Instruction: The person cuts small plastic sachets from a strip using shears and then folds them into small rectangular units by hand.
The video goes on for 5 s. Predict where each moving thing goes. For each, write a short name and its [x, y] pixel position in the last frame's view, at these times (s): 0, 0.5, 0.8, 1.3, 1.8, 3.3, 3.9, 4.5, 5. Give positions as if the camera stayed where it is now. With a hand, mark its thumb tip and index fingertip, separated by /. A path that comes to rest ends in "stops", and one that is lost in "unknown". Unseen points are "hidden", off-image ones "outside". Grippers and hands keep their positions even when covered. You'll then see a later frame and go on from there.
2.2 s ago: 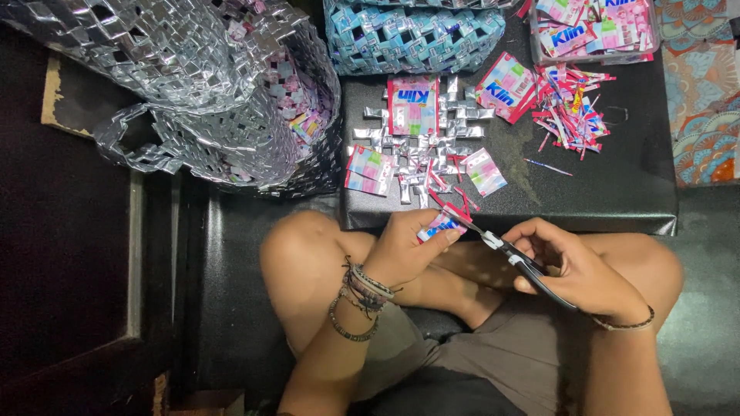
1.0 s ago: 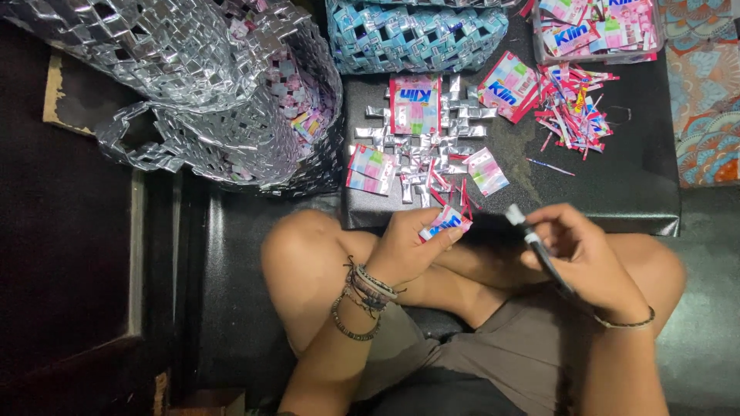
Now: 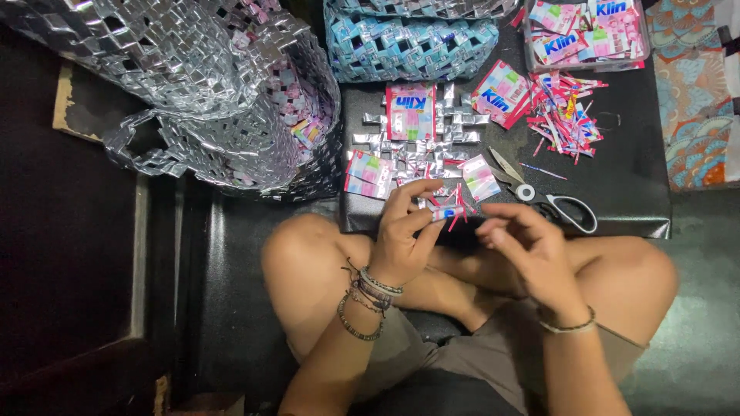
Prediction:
black and white scissors: [533, 199] [533, 199] [533, 199] [533, 199] [533, 199] [531, 201] [542, 209] [511, 254] [507, 255]
small pink Klin sachet piece: [445, 213] [444, 212] [453, 215] [465, 219] [457, 219] [435, 221] [444, 225] [445, 234] [447, 239]
left hand: [444, 215]/[440, 227] [439, 210]/[443, 229] [435, 217]/[451, 226] [449, 229]/[454, 224] [463, 246]/[464, 245] [438, 216]/[442, 222] [449, 230]/[453, 230] [450, 242]/[457, 239] [454, 244]/[448, 249]
right hand: [491, 233]/[487, 207] [468, 215]/[469, 207] [475, 217]/[485, 211] [486, 231]/[499, 223] [467, 237]/[473, 216] [551, 235]/[556, 198] [556, 249]/[569, 208] [524, 300]/[516, 252] [520, 296]/[511, 255]

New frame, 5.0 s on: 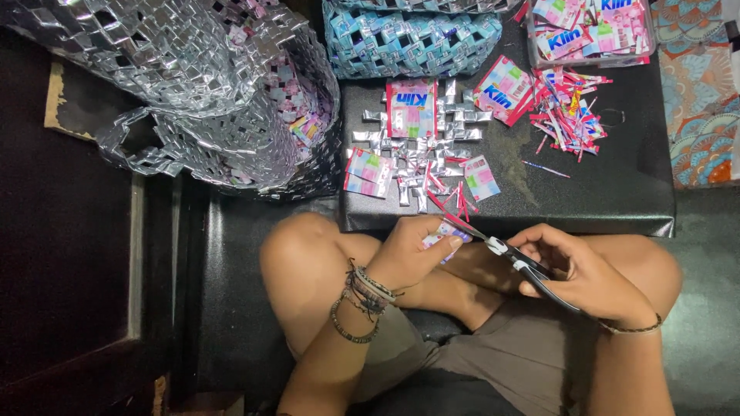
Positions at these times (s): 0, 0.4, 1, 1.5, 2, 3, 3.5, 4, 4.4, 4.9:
black and white scissors: [508, 253] [509, 255] [504, 255] [535, 223] [537, 191] stops
small pink Klin sachet piece: [446, 237] [446, 238] [452, 242] [446, 229] [426, 205] [445, 244] [444, 238] [428, 219] [417, 218] [382, 185]
left hand: [454, 243]/[447, 248] [454, 243]/[446, 247] [456, 248]/[459, 246] [452, 234]/[456, 232] [430, 214]/[440, 201] [440, 248]/[457, 258] [444, 241]/[459, 249] [438, 221]/[431, 217] [431, 218]/[423, 216] [360, 207]/[342, 190]
right hand: [520, 294]/[512, 253] [521, 293]/[513, 255] [516, 288]/[508, 254] [534, 257]/[540, 215] [550, 225]/[561, 189] [462, 236]/[448, 242] [454, 236]/[465, 220] [434, 224]/[442, 195] [432, 229]/[435, 216] [401, 194]/[403, 186]

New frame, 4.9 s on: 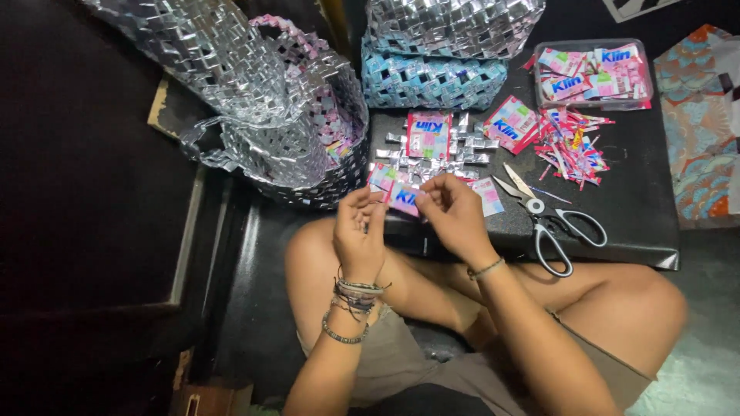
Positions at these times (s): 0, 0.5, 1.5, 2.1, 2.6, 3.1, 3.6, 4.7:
small pink Klin sachet piece: [405, 199] [387, 182] [405, 183] stops
left hand: [383, 205]/[369, 190] [354, 204]/[351, 200] [439, 344]/[432, 326] [443, 322]/[434, 312] [462, 307]/[452, 300] [482, 242]/[477, 242] [509, 176]/[505, 146] [387, 116]/[394, 108]
right hand: [419, 199]/[421, 193] [401, 187]/[407, 169] [496, 395]/[487, 364] [477, 358]/[474, 353] [469, 337]/[471, 330] [493, 268]/[497, 248] [523, 159]/[532, 138] [440, 137]/[457, 102]

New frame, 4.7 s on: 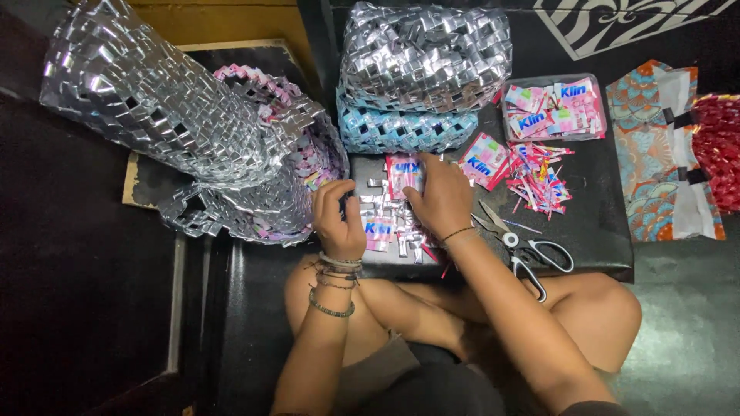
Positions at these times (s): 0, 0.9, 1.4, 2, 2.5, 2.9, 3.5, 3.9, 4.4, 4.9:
pink Klin sachet: [405, 177] [434, 189] [445, 243] [461, 262] [452, 261] [454, 276] [455, 261] stops
left hand: [350, 195]/[357, 183] [370, 206]/[375, 198] [431, 260]/[433, 260] [453, 279]/[444, 288] [442, 274]/[439, 281] [450, 278]/[452, 280] [443, 270]/[450, 283] [455, 284]/[459, 280] [457, 287]/[456, 281] [459, 289]/[456, 283]
right hand: [407, 192]/[421, 156] [444, 197]/[446, 186] [471, 260]/[470, 246] [492, 277]/[509, 245] [492, 281]/[510, 248] [488, 280]/[496, 248] [480, 285]/[491, 274] [462, 301]/[473, 279] [465, 301]/[474, 280] [469, 304]/[473, 283]

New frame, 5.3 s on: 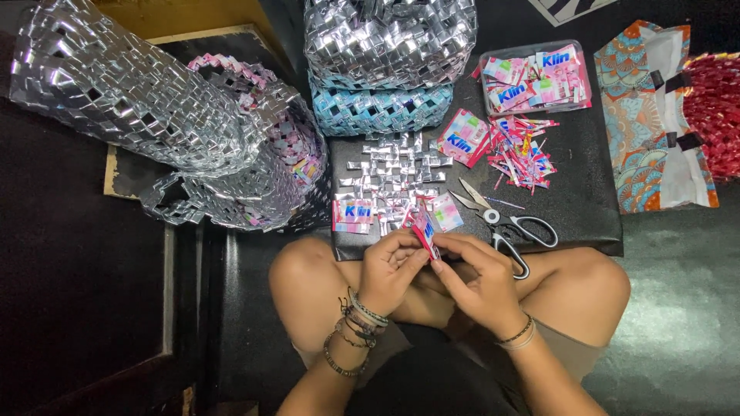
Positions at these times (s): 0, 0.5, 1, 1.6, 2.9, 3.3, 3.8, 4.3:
black and white scissors: [498, 223] [498, 223] [498, 223] [498, 223] [494, 225] [482, 256] [461, 270] [459, 266]
pink Klin sachet: [424, 231] [421, 239] [389, 233] [382, 230] [403, 225] [398, 221] stops
pink Klin sachet: hidden [449, 237] [469, 211] [401, 185] [387, 187] stops
left hand: [425, 251]/[424, 247] [412, 244]/[411, 246] [364, 227]/[365, 231] [369, 226]/[363, 223] [406, 226]/[405, 236] [401, 228]/[399, 224] stops
right hand: [432, 259]/[432, 242] [459, 248]/[458, 245] [492, 224]/[490, 223] [430, 220]/[425, 199] [506, 261]/[517, 227] [497, 296]/[488, 251] [461, 310]/[461, 264] [458, 299]/[460, 262]

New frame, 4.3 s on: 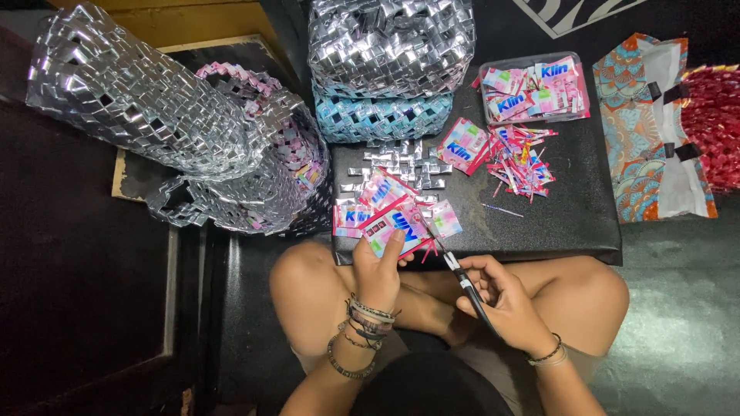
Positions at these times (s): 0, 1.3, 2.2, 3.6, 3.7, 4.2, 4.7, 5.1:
black and white scissors: [458, 272] [458, 274] [459, 272] [461, 270] [461, 270] [460, 268] [474, 263] [507, 236]
pink Klin sachet: [394, 228] [396, 230] [403, 234] [408, 237] [409, 237] [410, 237] [403, 233] [443, 263]
left hand: [399, 236]/[399, 231] [400, 236]/[399, 231] [406, 241]/[404, 235] [410, 244]/[409, 240] [411, 245]/[411, 241] [411, 244]/[411, 237] [405, 239]/[405, 233] [438, 269]/[436, 260]
right hand: [456, 305]/[459, 268] [459, 310]/[459, 269] [458, 305]/[460, 269] [458, 300]/[460, 268] [459, 301]/[460, 268] [459, 298]/[460, 266] [472, 292]/[474, 258] [481, 263]/[495, 229]

